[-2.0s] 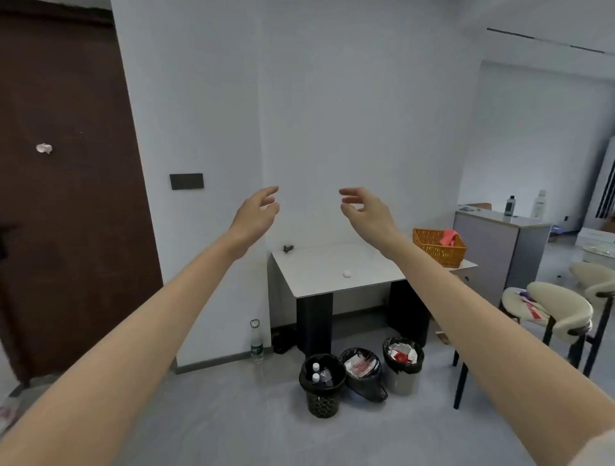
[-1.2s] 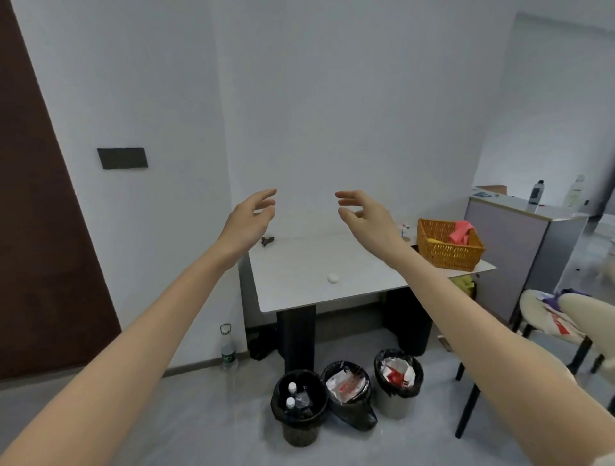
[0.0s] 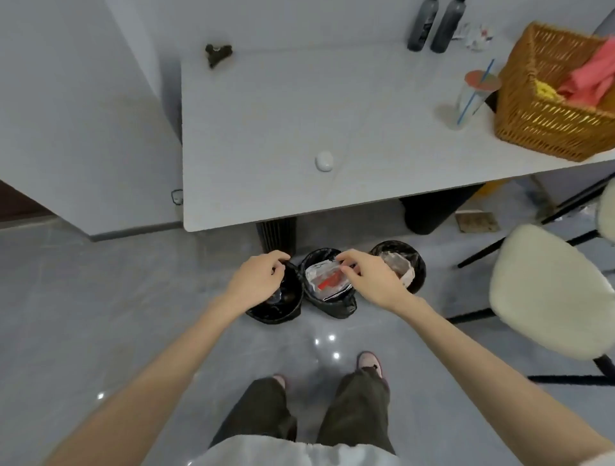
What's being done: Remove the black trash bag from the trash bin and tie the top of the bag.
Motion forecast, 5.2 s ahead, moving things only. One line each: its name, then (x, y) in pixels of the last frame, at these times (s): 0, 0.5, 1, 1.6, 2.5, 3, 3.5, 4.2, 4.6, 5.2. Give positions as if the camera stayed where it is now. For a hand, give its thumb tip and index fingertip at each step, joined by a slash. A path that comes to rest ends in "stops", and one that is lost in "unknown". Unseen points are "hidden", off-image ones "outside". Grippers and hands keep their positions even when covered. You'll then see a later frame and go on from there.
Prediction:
black gold-rimmed trash bin: (279, 302) (279, 302) (279, 302) (276, 297) (284, 316) (295, 339) (298, 342) (302, 357) stops
black trash bag with bottles: (281, 298) (281, 298) (281, 298) (275, 297) (282, 315) (294, 335) (295, 329) (294, 334) (297, 334) (293, 324)
left hand: (278, 263)/(290, 256) (303, 293)/(306, 288) (287, 306)/(291, 299) (281, 341)/(282, 337) (281, 360)/(279, 353) (295, 374)/(291, 355) (295, 374)/(286, 354) (279, 372)/(280, 359) (277, 366)/(277, 359) (261, 356)/(265, 356)
right hand: (344, 265)/(335, 258) (338, 286)/(331, 284) (312, 294)/(306, 289) (310, 323)/(302, 317) (305, 343)/(296, 340) (340, 336)/(338, 331) (333, 346)/(331, 346) (326, 345)/(332, 348) (334, 338)/(334, 342) (324, 318)/(324, 318)

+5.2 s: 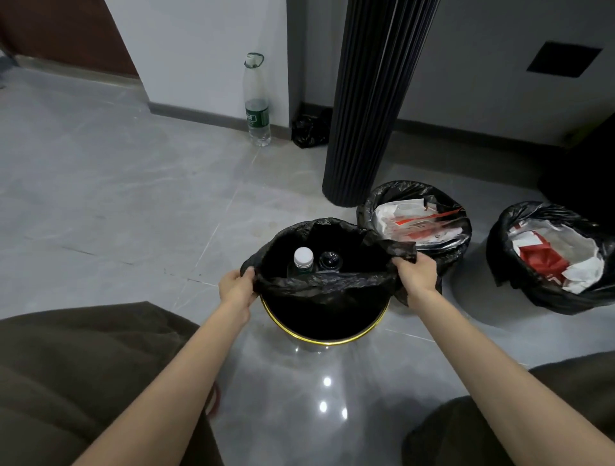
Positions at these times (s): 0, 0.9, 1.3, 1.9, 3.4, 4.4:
black gold-rimmed trash bin: (325, 307) (325, 307) (325, 307) (325, 307) (310, 242) (318, 206)
black trash bag with bottles: (327, 269) (328, 291) (320, 300) (316, 288) (434, 213) (361, 319)
left hand: (253, 269)/(259, 272) (293, 264)/(291, 276) (309, 354)/(312, 317) (303, 329)/(302, 324) (290, 258)/(289, 265) (354, 262)/(348, 273)
right hand: (390, 262)/(392, 261) (357, 261)/(354, 265) (341, 358)/(325, 304) (326, 315)/(290, 277) (535, 129)/(498, 139) (380, 280)/(373, 290)

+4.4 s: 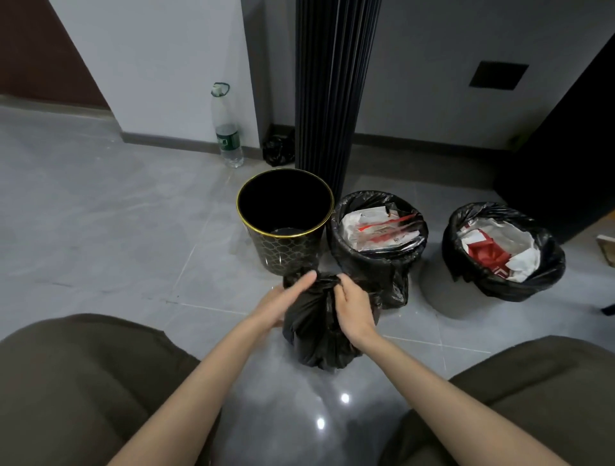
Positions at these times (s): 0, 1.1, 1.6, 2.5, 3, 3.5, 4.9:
black trash bag with bottles: (322, 322) (316, 328) (293, 326) (287, 330) (284, 322) (284, 337) (293, 345)
left hand: (310, 270)/(308, 281) (229, 281)/(231, 274) (207, 282)/(210, 277) (219, 284)/(226, 280) (223, 282)/(227, 276) (226, 283)/(233, 279) (235, 285)/(238, 275)
right hand: (339, 285)/(333, 295) (396, 313)/(383, 299) (418, 328)/(410, 316) (297, 308)/(288, 303) (313, 274)/(297, 252) (275, 323)/(282, 277) (282, 326)/(282, 321)

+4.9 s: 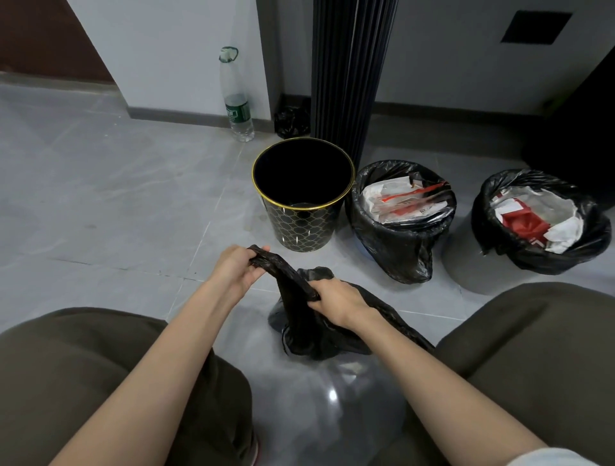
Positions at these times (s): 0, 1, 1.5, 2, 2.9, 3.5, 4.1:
black trash bag with bottles: (319, 319) (342, 332) (341, 338) (348, 339) (345, 338) stops
left hand: (256, 258)/(259, 248) (274, 260)/(279, 253) (306, 304)/(315, 245) (319, 289)/(328, 294) (324, 286)/(326, 296) (317, 295)/(312, 308) (302, 254)/(310, 268)
right hand: (306, 300)/(306, 295) (331, 296)/(327, 305) (327, 301)/(328, 298) (330, 303)/(338, 300) (326, 298)/(332, 301) (334, 294)/(343, 302) (331, 311)/(320, 287)

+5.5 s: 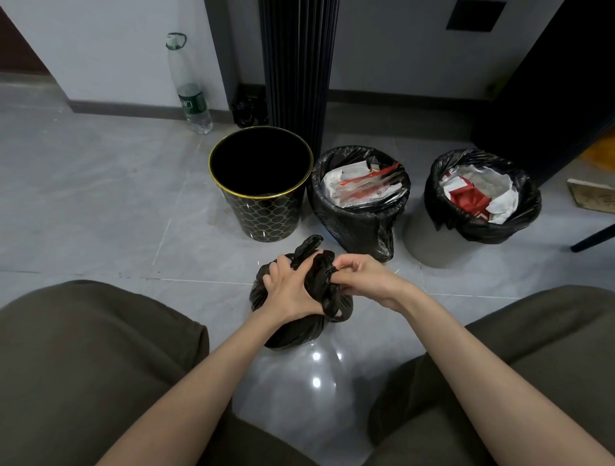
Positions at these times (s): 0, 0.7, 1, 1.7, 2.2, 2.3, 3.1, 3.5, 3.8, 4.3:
black trash bag with bottles: (303, 300) (300, 301) (300, 302) (297, 302) (298, 297) (297, 296) (294, 307) stops
left hand: (341, 310)/(323, 249) (304, 290)/(308, 280) (305, 289)/(311, 280) (309, 291)/(307, 284) (336, 299)/(324, 279) (317, 286)/(312, 293) (315, 288)/(313, 289) (319, 287)/(315, 292) (318, 287)/(313, 288) (342, 303)/(329, 264)
right hand: (328, 280)/(329, 278) (333, 295)/(326, 266) (326, 281)/(320, 285) (324, 284)/(315, 280) (321, 273)/(313, 271) (322, 272)/(313, 269) (353, 278)/(339, 276) (348, 277)/(344, 274) (333, 283)/(332, 281) (322, 278)/(322, 285)

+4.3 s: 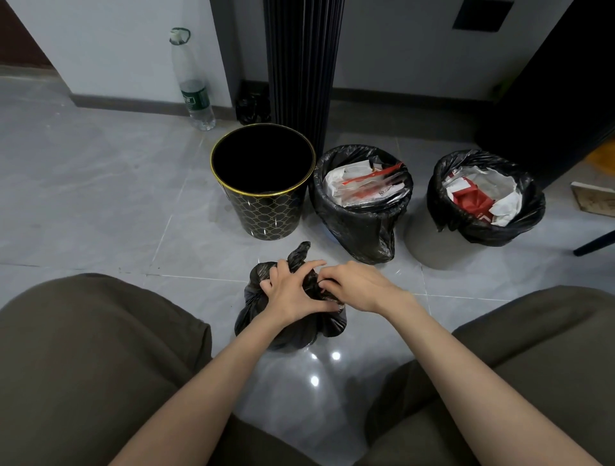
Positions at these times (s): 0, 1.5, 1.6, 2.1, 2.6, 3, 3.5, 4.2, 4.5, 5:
black trash bag with bottles: (293, 307) (295, 305) (296, 305) (296, 304) (300, 306) (304, 309) (306, 310) (307, 311) (306, 311) (314, 324)
left hand: (342, 303)/(329, 264) (324, 286)/(321, 276) (324, 285)/(322, 276) (322, 286)/(320, 280) (288, 270)/(304, 261) (275, 269)/(275, 239) (300, 270)/(305, 282) (313, 276)/(317, 286) (300, 273)/(304, 282) (307, 278)/(315, 281)
right hand: (322, 277)/(322, 284) (334, 260)/(328, 270) (330, 274)/(334, 285) (325, 265)/(315, 277) (342, 254)/(329, 260) (331, 271)/(336, 261) (322, 270)/(321, 274) (324, 262)/(317, 279) (316, 273)/(320, 281) (313, 275)/(304, 279)

